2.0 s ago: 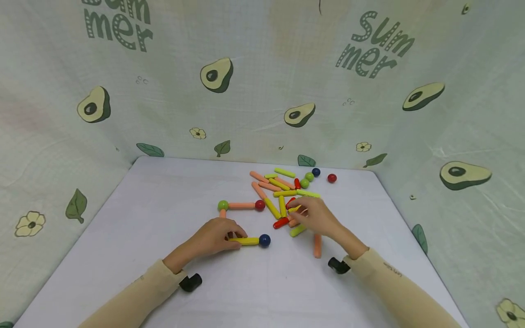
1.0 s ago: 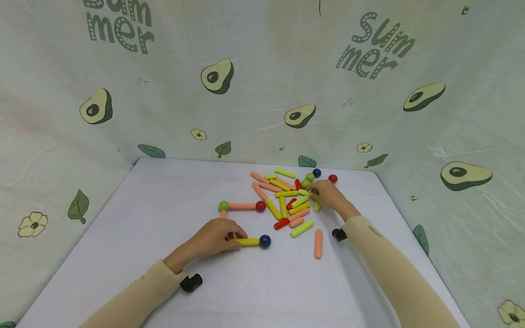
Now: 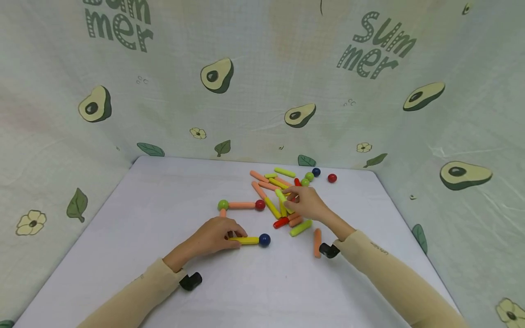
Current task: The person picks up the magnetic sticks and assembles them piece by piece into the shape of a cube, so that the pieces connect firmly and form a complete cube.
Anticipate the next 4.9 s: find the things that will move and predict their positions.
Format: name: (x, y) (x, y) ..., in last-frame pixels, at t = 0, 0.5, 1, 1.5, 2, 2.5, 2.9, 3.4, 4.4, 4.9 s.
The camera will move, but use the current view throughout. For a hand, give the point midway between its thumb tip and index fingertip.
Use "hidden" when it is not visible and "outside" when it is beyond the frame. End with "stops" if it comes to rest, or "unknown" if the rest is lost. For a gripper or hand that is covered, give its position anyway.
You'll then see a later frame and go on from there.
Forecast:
long lime magnetic stick: (283, 200) (265, 222) (265, 221) (264, 219) (261, 220) stops
right hand: (285, 201) (265, 221) (265, 220) (264, 218) (262, 219) (260, 219) (261, 219) (288, 206) (319, 209) (316, 212)

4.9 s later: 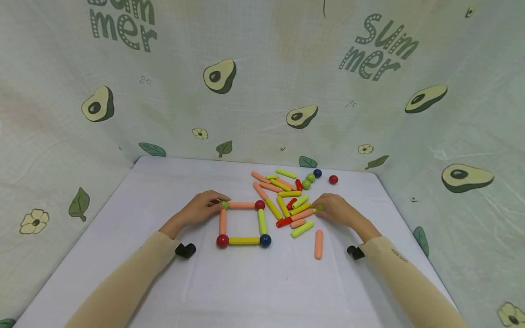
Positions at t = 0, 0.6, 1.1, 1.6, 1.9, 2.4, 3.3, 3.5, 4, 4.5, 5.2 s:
short lime magnetic stick: (318, 208) (319, 208) (320, 199) (267, 205) (247, 210) (236, 212) stops
left hand: (226, 205) (226, 206) (226, 205) (226, 207) (226, 207) (226, 207) (232, 214) stops
right hand: (317, 213) (318, 212) (319, 202) (267, 208) (247, 212) (237, 215) (235, 218) (236, 217) (256, 208) (301, 203) (303, 204)

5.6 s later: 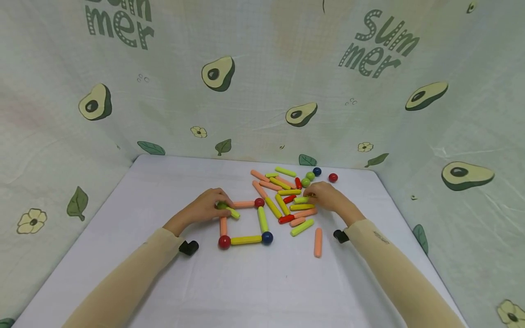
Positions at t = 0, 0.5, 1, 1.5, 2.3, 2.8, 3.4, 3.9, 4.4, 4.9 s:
long lime magnetic stick: (262, 219) (262, 219) hidden hidden hidden hidden hidden (257, 220) (257, 219) (253, 225)
short lime magnetic stick: (234, 213) (234, 213) (233, 213) (233, 212) (234, 211) (236, 210) (233, 206) (235, 203) (239, 199) (239, 199)
long lime magnetic stick: (302, 200) (272, 208) (249, 221) (245, 221) (246, 221) (245, 219) (243, 218) (243, 221) (242, 217) (241, 217)
right hand: (307, 201) (276, 212) (252, 226) (248, 227) (249, 227) (249, 225) (249, 225) (293, 213) (303, 216) (303, 217)

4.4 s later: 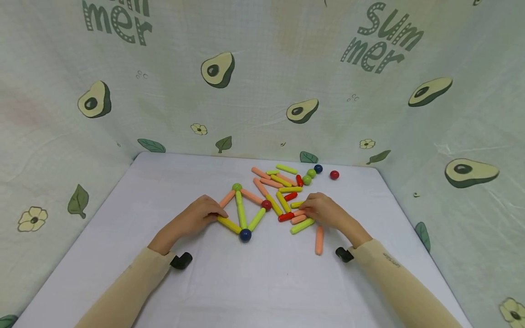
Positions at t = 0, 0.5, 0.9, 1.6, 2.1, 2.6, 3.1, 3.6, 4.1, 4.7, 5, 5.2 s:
long peach magnetic stick: (300, 212) (302, 212) (301, 212) (305, 199) (257, 213) (244, 220) stops
left hand: (222, 221) (222, 221) (222, 221) (221, 221) (221, 220) (221, 219) (222, 219) (229, 222) (245, 226) stops
right hand: (304, 214) (304, 215) (300, 216) (299, 203) (258, 210) (246, 218) (245, 217) (245, 217) (246, 218) (303, 186) (311, 179) (308, 180)

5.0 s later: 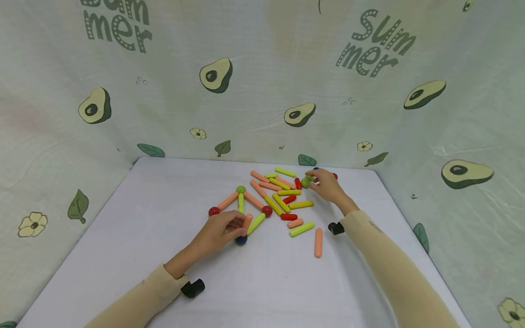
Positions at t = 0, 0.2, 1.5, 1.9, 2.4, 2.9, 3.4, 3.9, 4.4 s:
long lime magnetic stick: (256, 223) (256, 223) (256, 223) (256, 223) (256, 223) (251, 225) (247, 229) (242, 233) (242, 232)
short lime magnetic stick: (241, 200) (241, 200) (241, 200) (241, 200) (241, 200) (240, 198) (250, 201) (252, 205) (249, 207)
long lime magnetic stick: (241, 209) (241, 209) (241, 209) (241, 209) (241, 209) (236, 210) (239, 217) stops
long peach magnetic stick: (247, 223) (247, 223) (245, 221) (245, 221) (244, 222) (241, 223) (231, 220) (225, 220) (224, 221)
green magnetic ball: (305, 182) (306, 182) (254, 200) (249, 205) (249, 205) (245, 206) (234, 203) (226, 205) (227, 207)
left hand: (247, 231) (247, 230) (245, 227) (246, 227) (245, 228) (242, 228) (232, 224) (226, 224) (227, 225)
right hand: (309, 181) (307, 182) (255, 204) (251, 207) (255, 206) (264, 217) (266, 228) (263, 235) (304, 206)

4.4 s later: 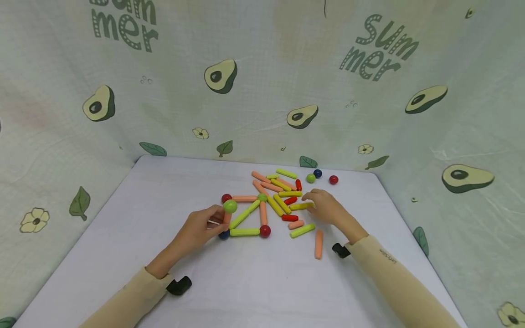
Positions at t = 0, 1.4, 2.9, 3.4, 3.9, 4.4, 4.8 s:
long yellow magnetic stick: (302, 206) (255, 199) (249, 199) stops
green magnetic ball: (310, 179) (310, 179) (310, 179) (311, 178) (310, 179) (306, 181) (287, 187)
left hand: (229, 224) (228, 220) (241, 204) stops
right hand: (305, 207) (261, 204) (275, 198) (311, 181) (311, 181) (306, 182) (288, 191)

